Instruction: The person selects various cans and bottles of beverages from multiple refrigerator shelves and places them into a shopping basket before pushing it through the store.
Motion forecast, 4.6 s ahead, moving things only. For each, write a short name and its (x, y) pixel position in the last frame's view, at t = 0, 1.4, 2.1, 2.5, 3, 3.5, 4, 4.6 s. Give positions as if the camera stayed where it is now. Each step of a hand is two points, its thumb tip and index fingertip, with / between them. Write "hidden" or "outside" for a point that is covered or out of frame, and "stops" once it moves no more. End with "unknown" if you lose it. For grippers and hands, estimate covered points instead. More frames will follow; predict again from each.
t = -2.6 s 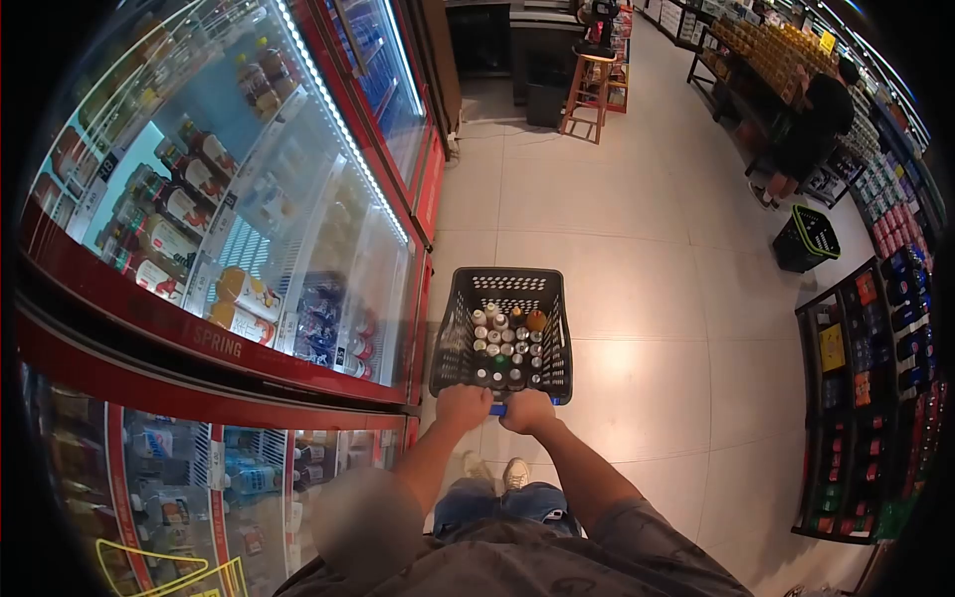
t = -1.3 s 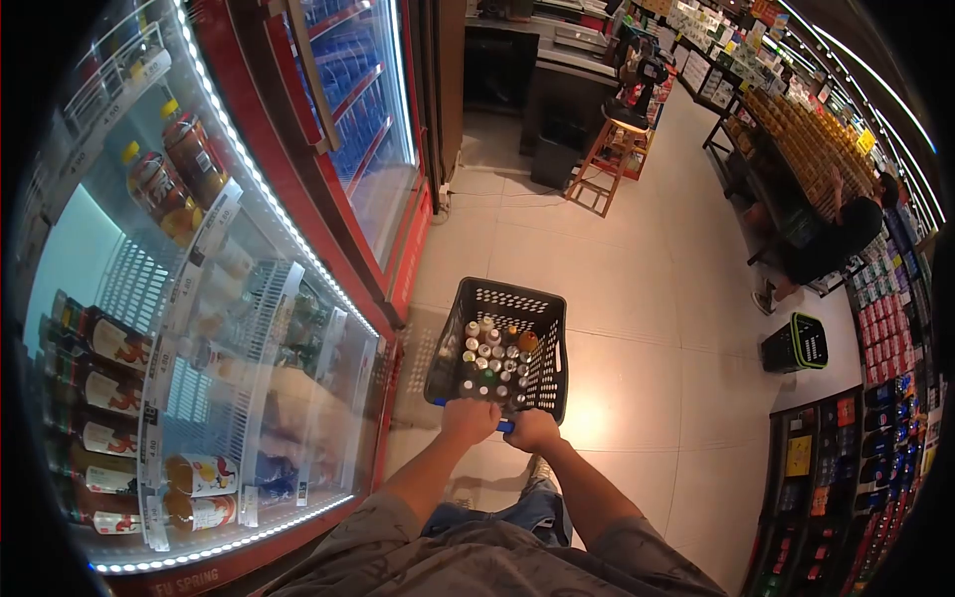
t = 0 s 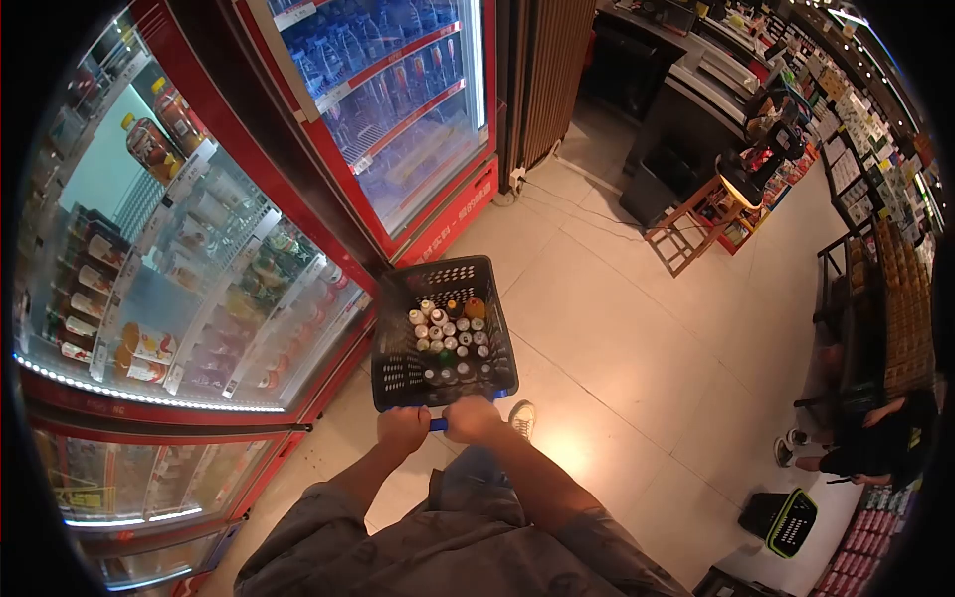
black shopping basket with blue handle: (443, 334) (432, 382) (400, 403) (375, 424) (350, 460) (331, 491) (311, 516) (298, 526)
left hand: (424, 409)/(416, 423) (512, 382)/(524, 398) (444, 366)/(463, 374) (393, 386)/(412, 388) (338, 429)/(359, 429) (304, 479)/(324, 477) (279, 517)/(296, 515) (264, 537)/(281, 537)
right hand: (453, 428)/(455, 425) (535, 360)/(527, 362) (454, 347)/(448, 342) (404, 364)/(394, 359) (343, 404)/(333, 402) (310, 451)/(303, 452) (280, 490)/(275, 490) (269, 512)/(265, 513)

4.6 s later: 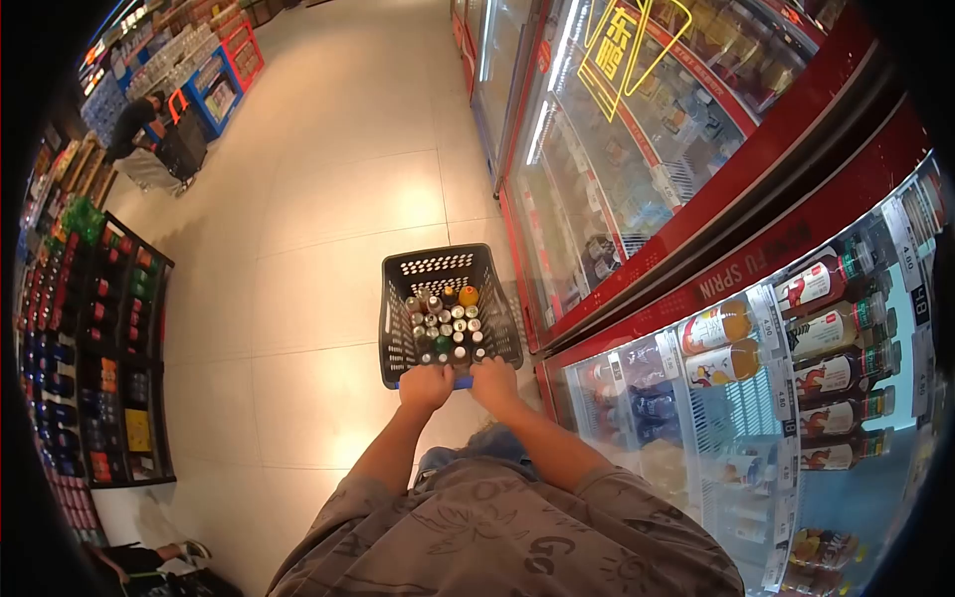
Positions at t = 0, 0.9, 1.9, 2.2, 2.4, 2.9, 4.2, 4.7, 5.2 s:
red-framed glass refrigerator door: (746, 410) (789, 417) (796, 443) (777, 461) (771, 457) (734, 501) outside outside outside
left hand: (447, 367)/(438, 381) (512, 352)/(509, 348) (445, 362)/(443, 368) (446, 383)/(444, 387) (450, 391)/(450, 395) (393, 506)/(397, 503) (412, 572)/(409, 568) (505, 554)/(497, 553) (539, 526)/(530, 528)
right hand: (472, 385)/(474, 377) (602, 315)/(610, 302) (637, 276)/(643, 281) (593, 303)/(596, 310) (547, 327)/(550, 335) (418, 449)/(423, 453) outside outside outside

